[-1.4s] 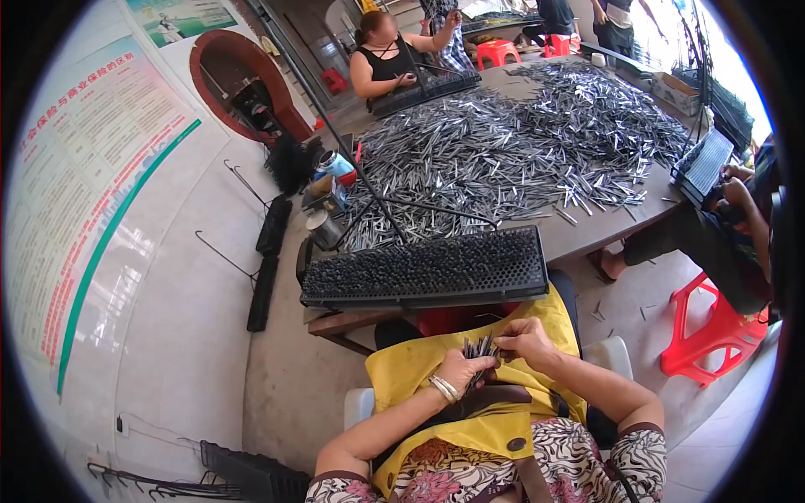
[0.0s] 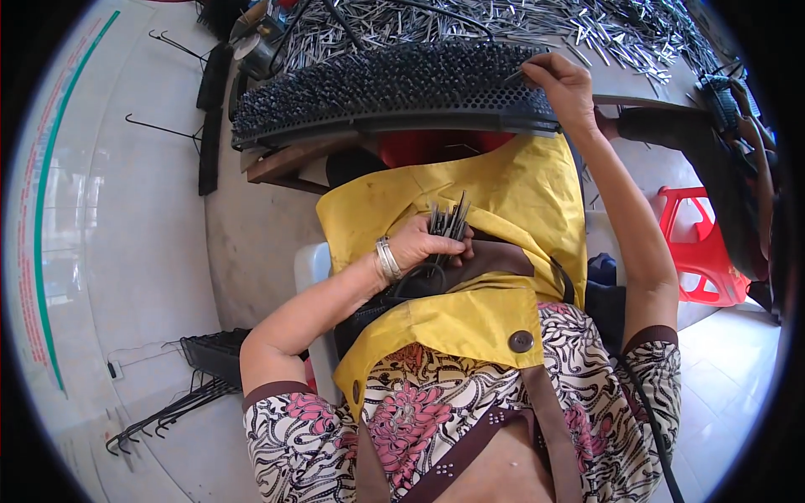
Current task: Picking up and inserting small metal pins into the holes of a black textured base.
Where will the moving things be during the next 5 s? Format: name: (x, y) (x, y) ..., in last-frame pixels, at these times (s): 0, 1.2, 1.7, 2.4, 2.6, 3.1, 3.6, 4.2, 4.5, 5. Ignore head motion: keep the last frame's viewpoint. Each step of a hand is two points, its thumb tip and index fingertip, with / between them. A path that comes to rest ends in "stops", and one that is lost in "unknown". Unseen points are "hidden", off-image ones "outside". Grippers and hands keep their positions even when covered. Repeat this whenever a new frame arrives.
bundle of metal pins: (447, 226) (441, 222) (425, 209) (456, 175) (457, 180) (444, 183) (448, 180) (450, 176) (461, 179) (455, 177)
small metal pin: hidden hidden hidden hidden hidden hidden hidden hidden (481, 151) (490, 81)
left hand: (462, 247)/(469, 237) (456, 230)/(462, 228) (440, 211)/(444, 206) (479, 182)/(482, 175) (479, 185)/(486, 180) (466, 179)/(468, 182) (466, 178)/(467, 179) (468, 175)/(468, 172) (483, 191)/(480, 185) (475, 183)/(472, 180)
right hand: (527, 66)/(526, 65) (502, 82)/(506, 82) (486, 92)/(488, 85) (485, 164)/(486, 163) (490, 167)/(490, 169) (537, 86)/(538, 79) (494, 67)/(495, 59) (480, 95)/(481, 85) (486, 119)/(483, 127) (491, 66)/(490, 59)

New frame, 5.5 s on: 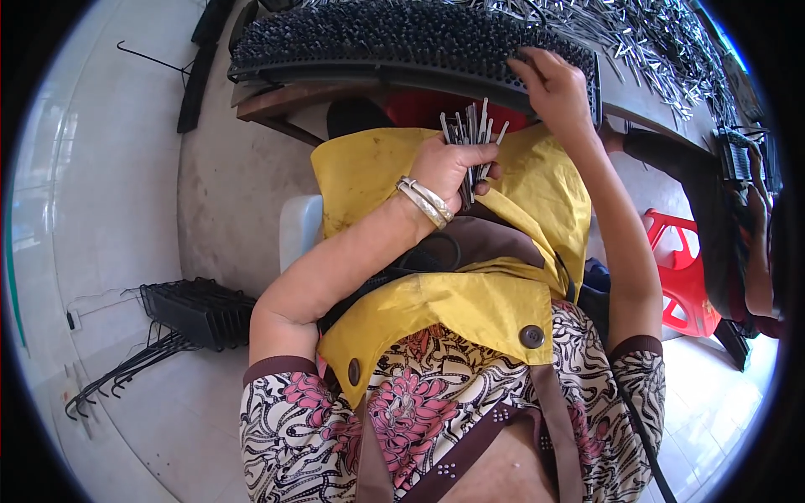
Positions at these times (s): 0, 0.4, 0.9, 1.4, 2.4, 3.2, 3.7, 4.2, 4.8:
bundle of metal pins: (470, 142) (462, 135) (460, 140) (456, 144) (458, 140) (450, 155) (449, 202) (442, 173) (470, 141)
small metal pin: hidden hidden hidden hidden hidden (539, 92) (530, 72) hidden hidden
left hand: (494, 149)/(487, 145) (491, 138)/(490, 134) (481, 151)/(480, 146) (477, 151)/(475, 146) (481, 148)/(478, 141) (468, 157)/(470, 164) (464, 211)/(468, 211) (461, 179)/(465, 178) (491, 141)/(491, 147)
right hand: (517, 60)/(521, 57) (549, 84)/(549, 78) (536, 59)/(537, 54) (527, 61)/(534, 57) (486, 131)/(485, 125) (569, 81)/(569, 78) (549, 62)/(550, 60) (522, 64)/(518, 60) (493, 80)/(504, 80)

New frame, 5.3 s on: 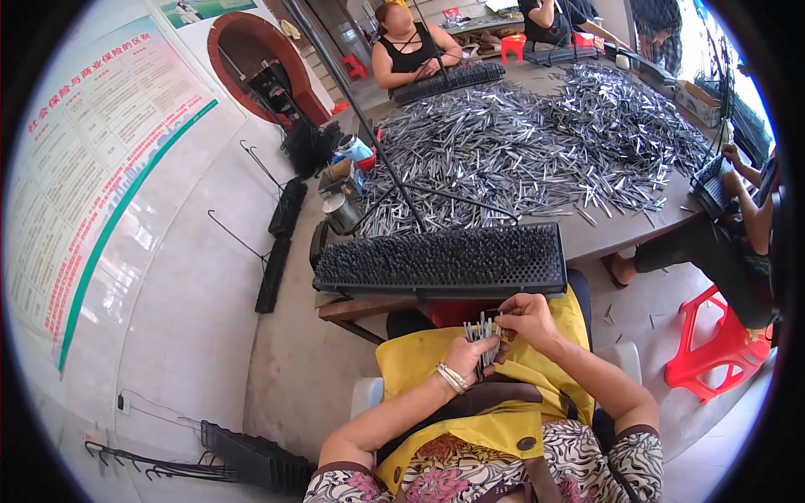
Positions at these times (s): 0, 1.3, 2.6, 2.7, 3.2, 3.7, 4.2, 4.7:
bundle of metal pins: (483, 337) (480, 341) (480, 333) (480, 331) (494, 319) (500, 324) stops
left hand: (498, 335)/(502, 337) (492, 337)/(499, 337) (494, 327)/(495, 331) (496, 326)/(497, 327) (511, 313)/(514, 316) (515, 321)/(516, 325) stops
right hand: (499, 317)/(501, 317) (498, 324)/(501, 319) (501, 260)/(503, 253) (502, 269)/(508, 263) (532, 296)/(530, 293) (530, 260)/(525, 253) (522, 312)/(521, 307) (529, 259)/(530, 253)

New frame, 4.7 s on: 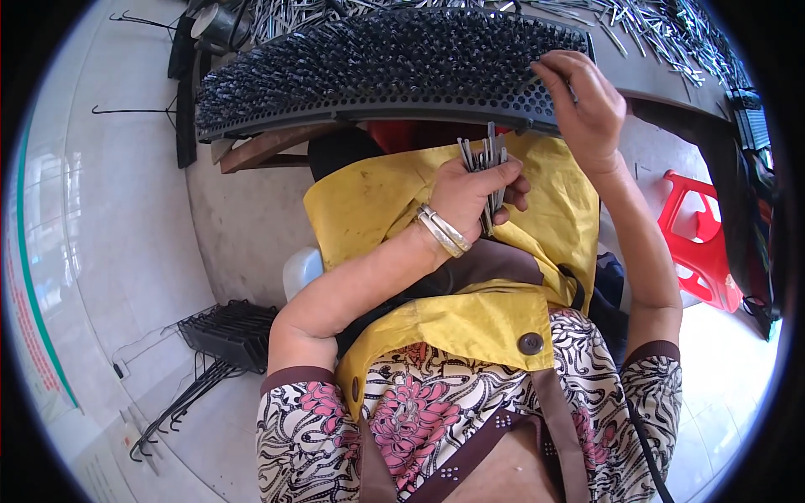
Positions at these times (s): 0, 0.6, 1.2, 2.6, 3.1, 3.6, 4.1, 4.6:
bundle of metal pins: (487, 167) (491, 171) (481, 158) (477, 180) (497, 253) (476, 132) (530, 122) (499, 148)
small metal pin: hidden (498, 141) (535, 86) hidden hidden hidden hidden hidden
left hand: (515, 164)/(515, 168) (521, 171)/(521, 175) (509, 161)/(512, 164) (502, 179)/(508, 186) (520, 223)/(519, 227) (485, 126)/(502, 126) (525, 156)/(550, 146) (519, 157)/(538, 138)
right hand: (543, 67)/(549, 59) (516, 135)/(514, 126) (554, 64)/(555, 54) (499, 94)/(501, 84) (478, 210)/(471, 200) (474, 265)/(486, 223) (518, 286)/(546, 224) (541, 219)/(572, 173)

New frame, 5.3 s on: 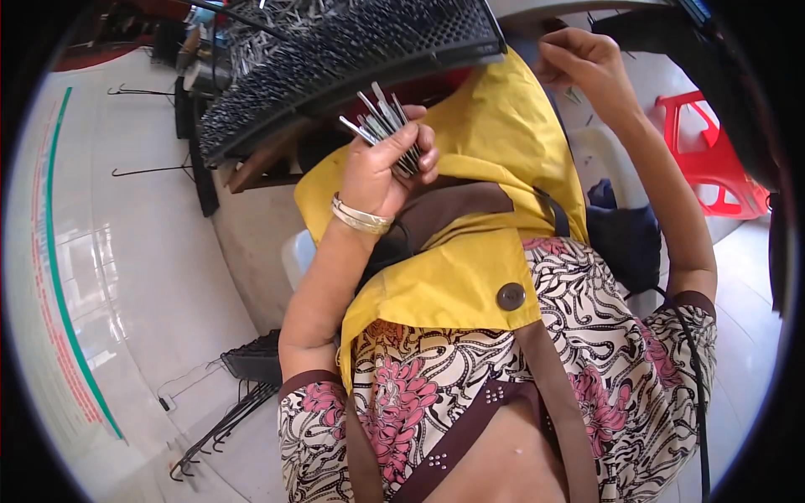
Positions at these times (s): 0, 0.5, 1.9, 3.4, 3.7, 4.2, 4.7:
bundle of metal pins: (387, 128) (402, 136) (423, 131) (437, 146) (436, 141) (429, 139) (409, 131)
small metal pin: hidden hidden hidden hidden hidden (441, 116) (459, 62)
left hand: (408, 127)/(418, 112) (422, 134)/(427, 123) (448, 126)/(454, 124) (459, 143)/(461, 135) (458, 141)/(458, 134) (452, 136)/(448, 124) (434, 121)/(436, 115)
right hand: (544, 46)/(535, 46) (549, 183)/(548, 177) outside (462, 17)/(458, 15) (454, 20)/(452, 16) (445, 107)/(447, 110) (473, 31)/(472, 27)

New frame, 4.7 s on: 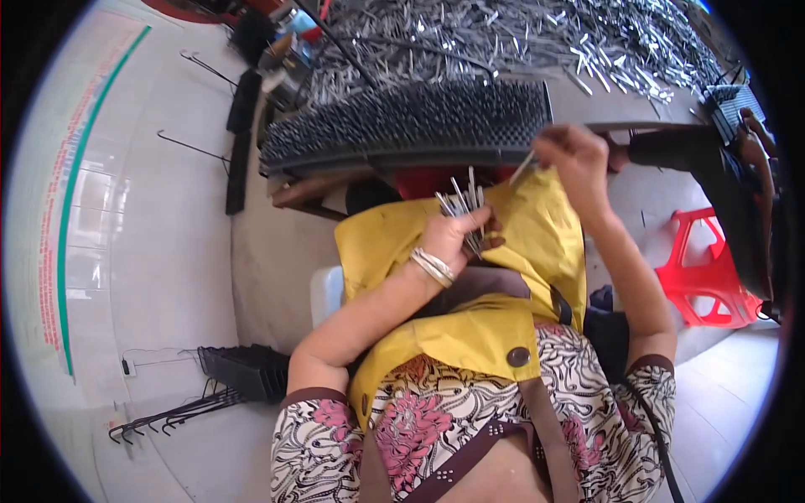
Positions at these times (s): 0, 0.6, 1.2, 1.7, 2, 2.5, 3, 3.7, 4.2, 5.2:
small metal pin: hidden hidden hidden (498, 212) (522, 129) hidden hidden hidden hidden hidden
right hand: (540, 145)/(540, 141) (522, 100)/(526, 94) (518, 133)/(515, 126) (509, 184)/(507, 185) (532, 115)/(532, 109) (509, 130)/(508, 128) (491, 196)/(492, 194) (549, 114)/(550, 114) (518, 113)/(518, 107) (526, 110)/(528, 109)

